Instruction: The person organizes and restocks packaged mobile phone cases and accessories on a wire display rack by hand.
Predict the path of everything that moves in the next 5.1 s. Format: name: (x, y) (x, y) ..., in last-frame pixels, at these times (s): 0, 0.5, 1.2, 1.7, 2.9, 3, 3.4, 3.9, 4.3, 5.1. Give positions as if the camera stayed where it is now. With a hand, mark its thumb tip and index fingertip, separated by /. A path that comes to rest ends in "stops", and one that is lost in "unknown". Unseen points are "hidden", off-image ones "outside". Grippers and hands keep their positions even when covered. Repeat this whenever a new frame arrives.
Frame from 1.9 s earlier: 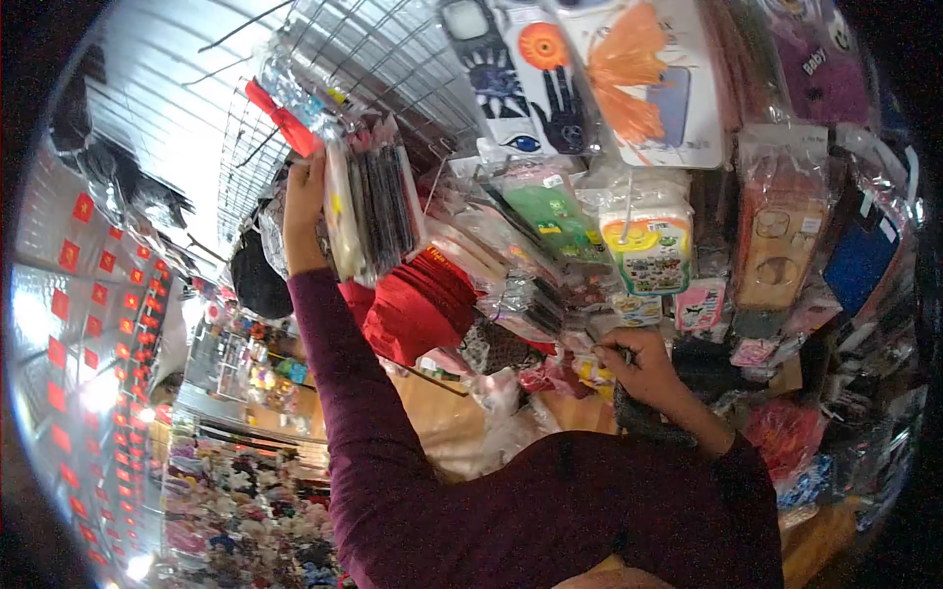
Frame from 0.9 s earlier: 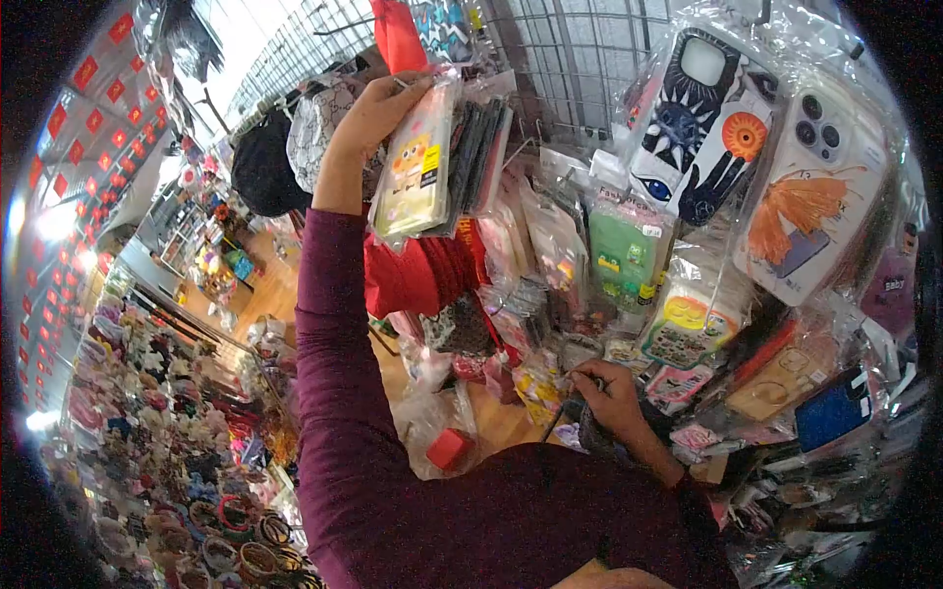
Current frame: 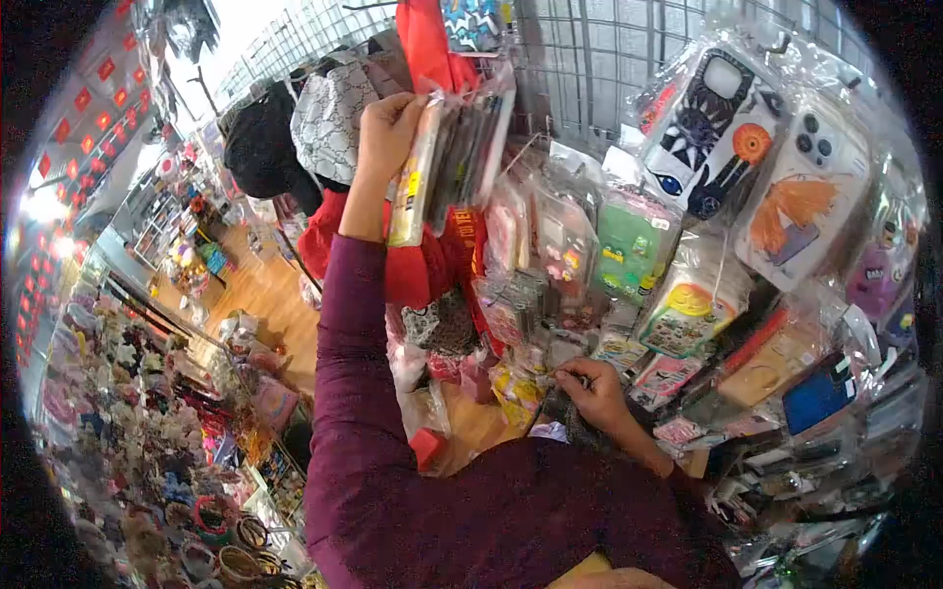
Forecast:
packaged yellow-orange cartoon phone case: (415, 172) (441, 186) (447, 206) (448, 293) hidden hidden hidden hidden (569, 442) (450, 294)
grey cleaning cloth: (585, 426) (588, 439) (576, 444) (631, 386) (620, 453) (613, 458) (610, 443) (546, 452) (625, 475) (607, 460)
left hand: (422, 99)/(427, 102) (437, 110)/(438, 119) (418, 133)/(423, 134) (387, 221)/(382, 225) (559, 397)/(563, 387) (555, 398)/(561, 390) (539, 413)/(546, 410) (515, 438)/(518, 434) (564, 405)/(569, 395) (458, 123)/(437, 112)
right hand: (559, 377)/(560, 374) (566, 385)/(564, 382) (559, 390)/(558, 393) (686, 287)/(673, 289) (582, 412)/(599, 400) (559, 427)/(581, 406) (565, 407)/(578, 393) (547, 463)/(548, 439) (648, 458)/(642, 453) (584, 452)/(581, 450)

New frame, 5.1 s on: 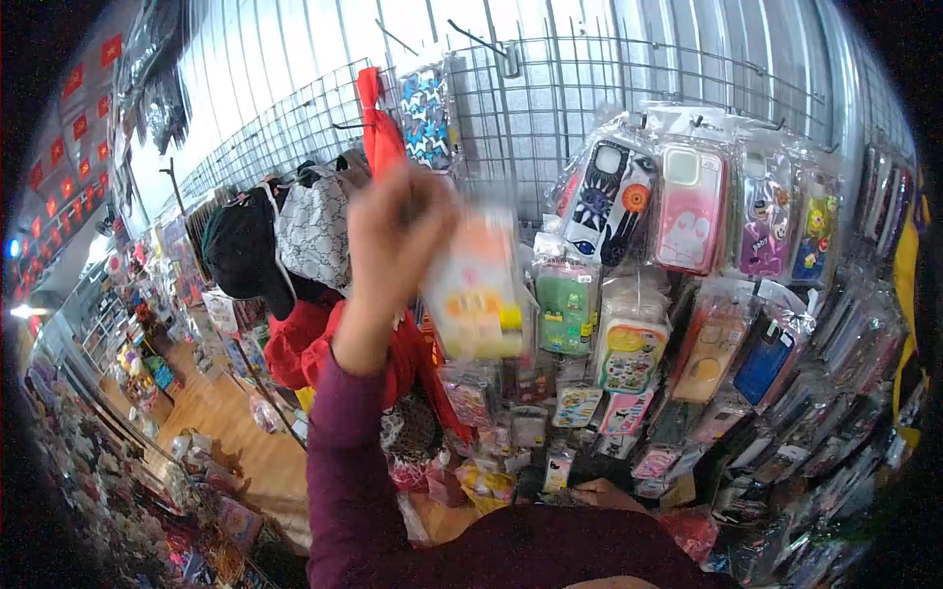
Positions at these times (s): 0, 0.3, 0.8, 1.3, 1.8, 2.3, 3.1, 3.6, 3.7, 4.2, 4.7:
packaged yellow-orange cartoon phone case: (476, 284) (467, 101) (458, 97) (459, 100) (461, 105) (478, 124) (493, 127) stops
packaged yellow-orange cartoon phone case: hidden hidden hidden hidden hidden hidden (406, 259) (373, 268) (375, 277) (422, 351) (441, 399)
grey cleaning cloth: (597, 498) (588, 494) (595, 493) (591, 490) (595, 489) (592, 491) (572, 489) (571, 486) (572, 479) (455, 384) (460, 375)
left hand: (455, 204)/(444, 197) (446, 10)/(436, 19) (457, 8)/(446, 19) (445, 6)/(448, 17) (440, 14)/(442, 26) (459, 34)/(447, 40) (418, 259)/(393, 237) (372, 235)/(361, 223) (366, 245)/(356, 231) (376, 366)/(402, 339) (403, 375)/(432, 356)
right hand: (574, 494)/(569, 496) (596, 490)/(593, 495) (605, 490)/(602, 492) (601, 487)/(601, 491) (605, 483)/(611, 495) (603, 485)/(603, 488) (578, 482)/(581, 489) (574, 477)/(576, 481) (573, 470)/(575, 472) (460, 421)/(443, 383) (448, 402)/(435, 379)

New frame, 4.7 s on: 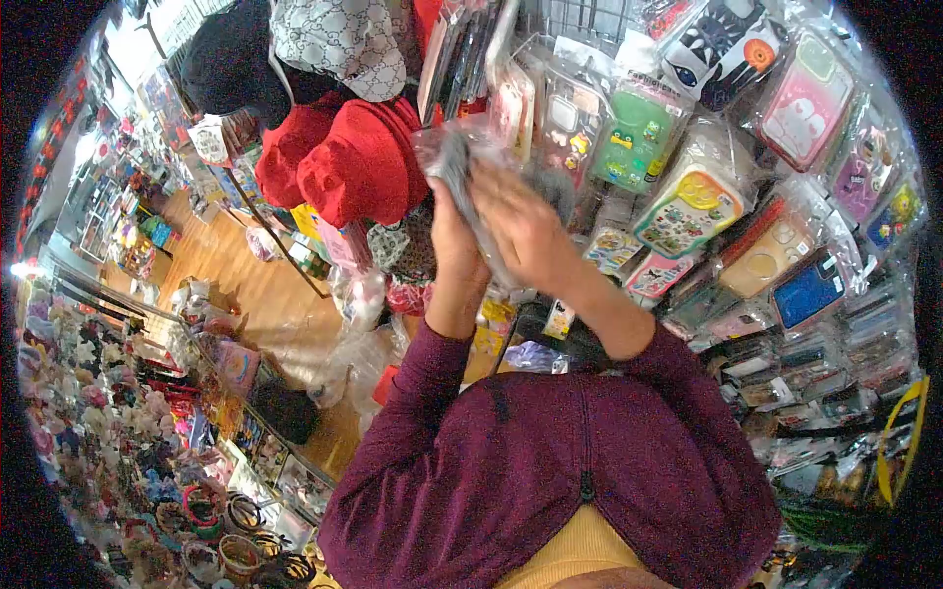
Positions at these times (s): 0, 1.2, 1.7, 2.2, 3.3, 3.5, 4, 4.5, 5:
packaged yellow-orange cartoon phone case: (474, 214) (562, 195) (647, 74) hidden hidden outside hidden outside outside
grey cleaning cloth: (508, 184) (616, 221) (686, 158) (656, 199) (632, 248) (631, 252) (621, 250) (614, 266) (620, 296)
left hand: (429, 178)/(467, 159) (604, 129)/(609, 120) (596, 60)/(594, 31) unknown
right hand: (489, 218)/(475, 185) (601, 187)/(617, 133) (708, 90)/(715, 85) (659, 151)/(663, 130) (630, 209)/(633, 202) (626, 214)/(631, 203) (613, 227)/(616, 207) (605, 247)/(607, 225) (621, 265)/(619, 263)

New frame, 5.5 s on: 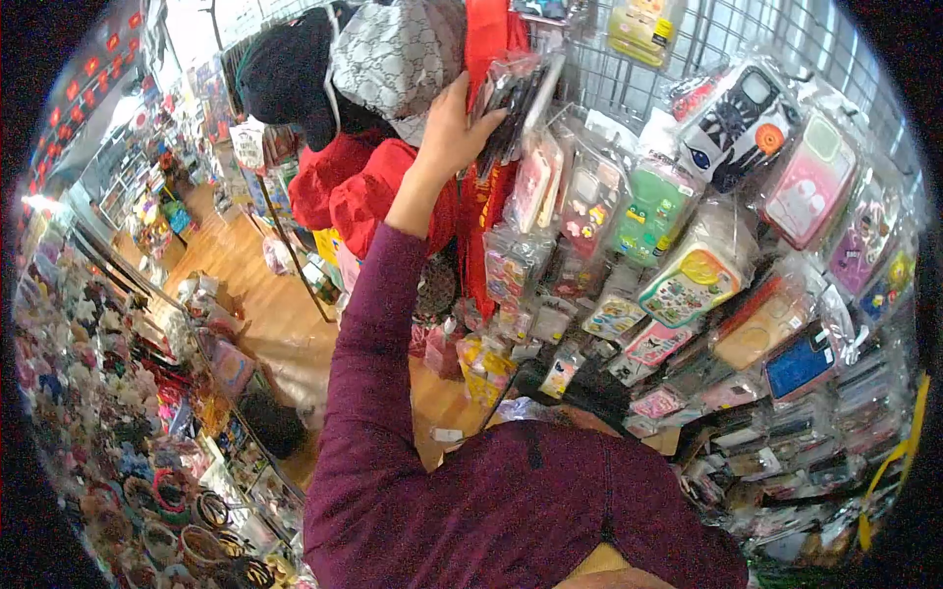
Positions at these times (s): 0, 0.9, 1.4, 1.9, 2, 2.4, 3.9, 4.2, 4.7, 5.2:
packaged pink phone case with black rim: (491, 112) (435, 184) (541, 315) (522, 275) (527, 295) (611, 302) outside outside outside (673, 39)
grey cleaning cloth: (548, 415) (596, 365) (513, 174) (590, 347) (623, 325) (617, 355) (619, 375) (629, 386) (618, 384) (615, 394)
left hand: (501, 110)/(465, 70) (354, 151)/(397, 101) (483, 244)/(518, 228) (468, 228)/(517, 212) (478, 236)/(531, 214) (598, 284)/(572, 213) outside outside outside outside
right hand: (558, 415)/(548, 409) (612, 351)/(616, 325) (506, 219)/(498, 176) (610, 332)/(603, 314) (661, 312)/(653, 296) (616, 300)/(622, 268) (640, 374)/(640, 381) (653, 379)/(651, 396) (642, 380)/(644, 399) (639, 387)/(641, 402)

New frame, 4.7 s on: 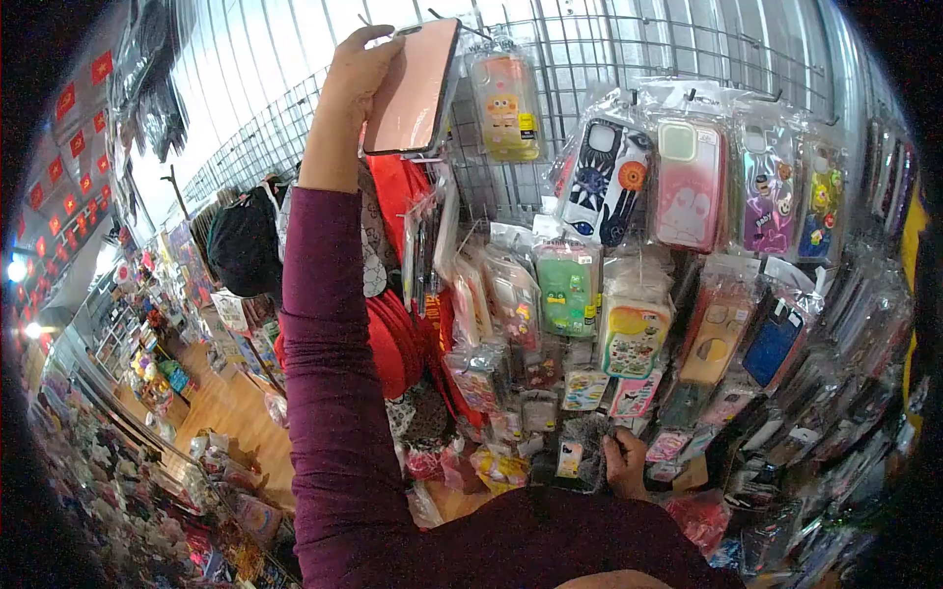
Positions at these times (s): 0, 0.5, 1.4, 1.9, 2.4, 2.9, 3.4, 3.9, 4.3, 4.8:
packaged pink phone case with black rim: (413, 88) (497, 99) stops
packaged white patterned phone case: hidden hidden (398, 269) (379, 322) (500, 396) (466, 356) (472, 369) (437, 362) (475, 354) (497, 238)
grey cleaning cloth: (589, 446) (592, 455) (578, 461) (538, 389) (466, 314) (529, 378) (456, 358) (450, 436) (531, 435) (537, 360)
left hand: (399, 38)/(394, 32) (404, 107)/(383, 85) (402, 242)/(387, 225) (308, 319)/(355, 274) (419, 354)/(452, 317) (401, 339)/(429, 318) (464, 365)/(488, 338) (423, 334)/(439, 303) (449, 304)/(474, 271) (460, 240)/(462, 216)
right hand: (611, 435)/(620, 450) (612, 441)/(620, 453) (589, 443)/(601, 456) (551, 406)/(544, 375) (433, 326)/(412, 287) (551, 369)/(543, 354) (455, 400)/(442, 356) (471, 445)/(452, 426) (506, 403)/(514, 377) (527, 325)/(542, 306)

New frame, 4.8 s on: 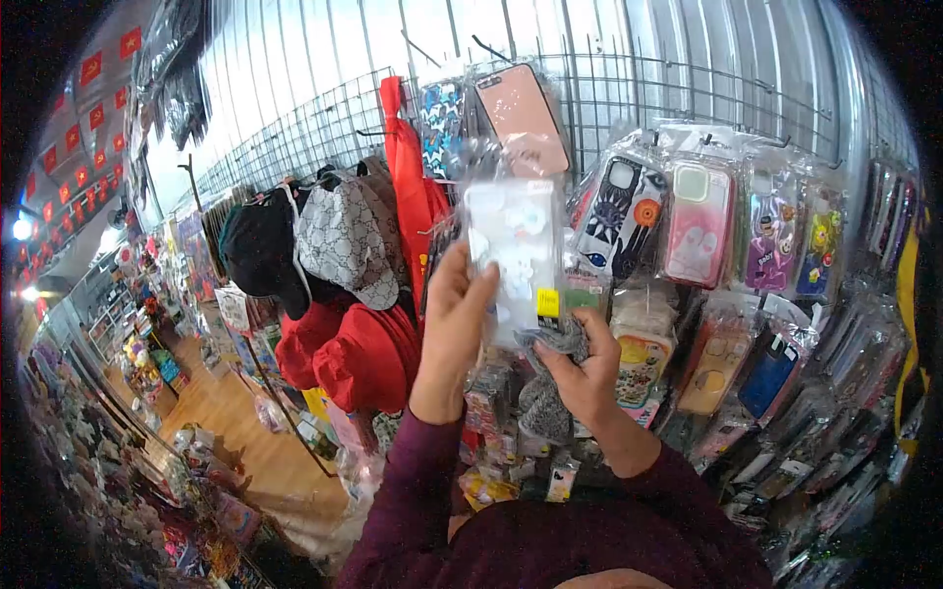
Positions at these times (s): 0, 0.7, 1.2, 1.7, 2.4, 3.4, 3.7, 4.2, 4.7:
packaged white patterned phone case: (516, 262) (456, 120) (470, 131) (501, 141) (535, 192) stops
packaged black-rimmed phone case with white insert: hidden hidden hidden hidden (435, 269) (365, 290) (395, 344) (445, 397) (460, 383)
grey cleaning cloth: (551, 380) (584, 423) (578, 439) (583, 452) (545, 503) (550, 481) (538, 397) (442, 367) (486, 439)
left hand: (489, 260)/(491, 238) (442, 103)/(431, 81) (466, 118)/(454, 96) (513, 86)/(514, 58) (430, 254)/(414, 240) (339, 269)/(344, 271) (344, 332)/(355, 317) (412, 370)/(425, 352) (423, 363)/(438, 353)
right hand: (543, 346)/(559, 329) (574, 404)/(579, 387) (567, 418)/(571, 401) (575, 434)/(579, 421) (560, 493)/(550, 488) (566, 469)/(567, 462) (548, 401)/(549, 358) (430, 363)/(404, 327) (522, 439)/(503, 419)

